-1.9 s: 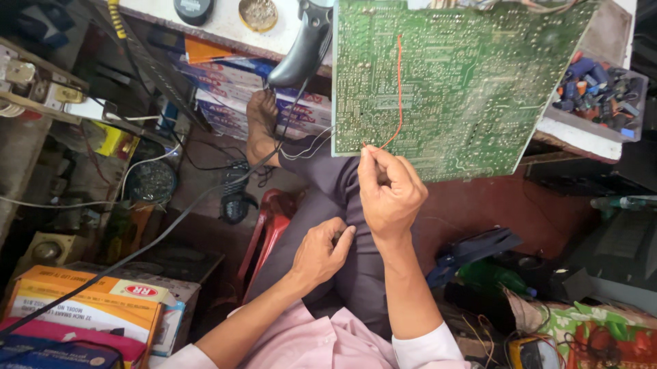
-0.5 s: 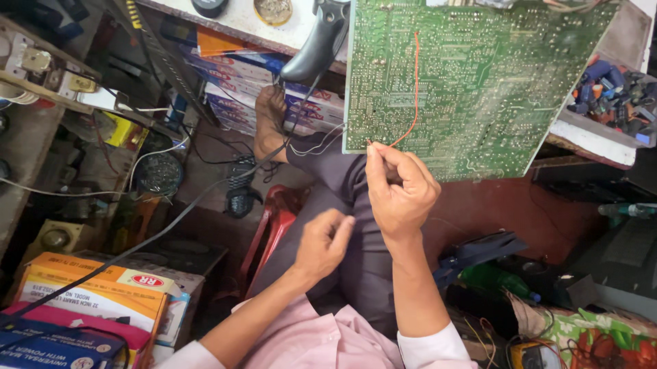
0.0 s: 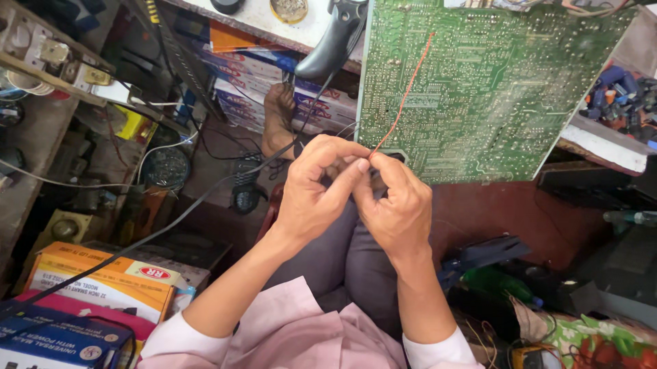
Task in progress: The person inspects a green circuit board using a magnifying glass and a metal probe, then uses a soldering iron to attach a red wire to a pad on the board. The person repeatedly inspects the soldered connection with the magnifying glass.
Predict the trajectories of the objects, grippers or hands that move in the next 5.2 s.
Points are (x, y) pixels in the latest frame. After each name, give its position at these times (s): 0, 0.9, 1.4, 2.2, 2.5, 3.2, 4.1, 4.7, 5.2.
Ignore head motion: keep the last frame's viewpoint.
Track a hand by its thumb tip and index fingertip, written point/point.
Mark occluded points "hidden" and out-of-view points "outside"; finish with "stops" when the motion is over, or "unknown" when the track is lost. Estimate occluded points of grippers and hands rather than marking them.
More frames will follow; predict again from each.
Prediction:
red wire: (406, 95) (395, 92) (391, 88) (423, 97) (432, 95) (433, 97) (427, 94) stops
left hand: (362, 164)/(364, 153) (352, 157)/(347, 159) (350, 154)/(343, 135) (349, 162)/(346, 157) (357, 219)/(351, 219) (353, 228)/(349, 226) stops
right hand: (359, 167)/(370, 156) (357, 173)/(365, 171) (362, 160)/(364, 158) (381, 149)/(386, 144) (387, 135)/(391, 132) (385, 137)/(388, 129) (374, 129)/(377, 121) (374, 128)/(378, 121) (377, 133)/(381, 126)

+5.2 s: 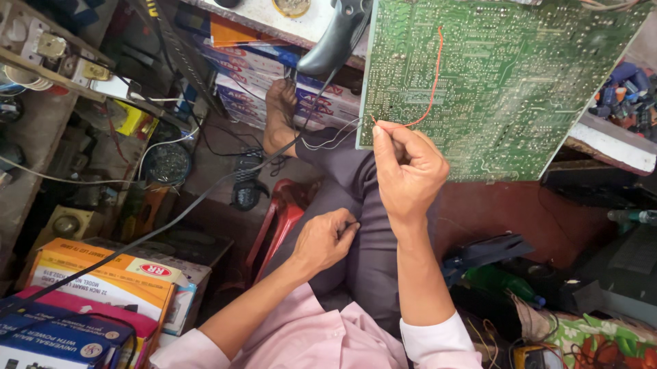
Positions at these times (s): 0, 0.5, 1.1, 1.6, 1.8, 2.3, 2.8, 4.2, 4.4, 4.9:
red wire: (433, 90) (457, 96) (443, 89) (443, 103) (434, 103) (422, 104) (417, 97) stops
black magnifying glass: (350, 11) (350, 11) (350, 11) (347, 4) (345, 9) (301, 51) (255, 136) (314, 181) (368, 178) (409, 185)
thin metal probe: hidden hidden hidden hidden hidden hidden hidden hidden (574, 161) (436, 219)
left hand: (356, 227)/(352, 223) (355, 226)/(350, 223) (341, 63)/(319, 28) (348, 50)/(327, 12) (347, 49)/(326, 14) (293, 109)/(284, 73) (277, 191)/(269, 157) (322, 216)/(325, 196) (362, 220)/(358, 191) (396, 229)/(376, 208)
right hand: (381, 130)/(385, 123) (411, 148)/(413, 143) (423, 160)/(425, 156) (422, 171)/(423, 166) (415, 173)/(417, 166) (396, 174)/(401, 164) (374, 102)/(382, 95) outside (536, 145)/(549, 135) (413, 199)/(427, 193)

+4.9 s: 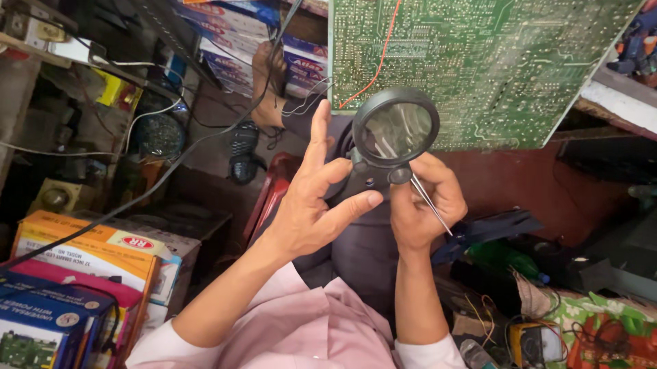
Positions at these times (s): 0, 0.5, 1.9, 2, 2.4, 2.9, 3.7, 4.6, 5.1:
black magnifying glass: (384, 154) (383, 158) (373, 152) (373, 150) (373, 150) (374, 153) (370, 153) (366, 155) (362, 152)
thin metal probe: (423, 193) (394, 167) (380, 156) (381, 156) (383, 156) (383, 159) (381, 159) (384, 158) (376, 156)
left hand: (373, 203)/(353, 180) (372, 206)/(355, 187) (366, 203)/(346, 183) (366, 202)/(347, 180) (365, 202)/(356, 176) (365, 204)/(352, 181) (362, 204)/(356, 174) (359, 205)/(348, 180) (355, 201)/(349, 173)
right hand: (398, 171)/(414, 164) (378, 145)/(394, 138) (365, 138)/(382, 120) (367, 138)/(384, 121) (369, 141)/(385, 123) (366, 136)/(384, 114) (357, 131)/(374, 111) (370, 146)/(387, 125) (366, 147)/(388, 123)

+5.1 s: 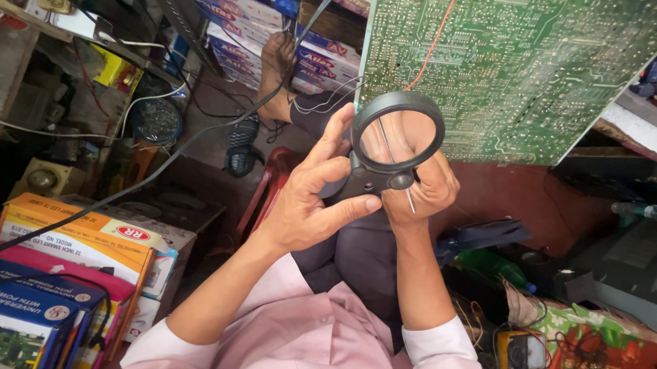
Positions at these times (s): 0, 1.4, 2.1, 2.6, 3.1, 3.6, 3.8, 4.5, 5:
right hand: (385, 151)/(409, 129) (381, 138)/(398, 112) (381, 140)/(397, 115) (379, 132)/(393, 110) (382, 144)/(397, 127) (380, 146)/(396, 123) (381, 145)/(397, 123) (380, 144)/(396, 120) (380, 137)/(399, 111)

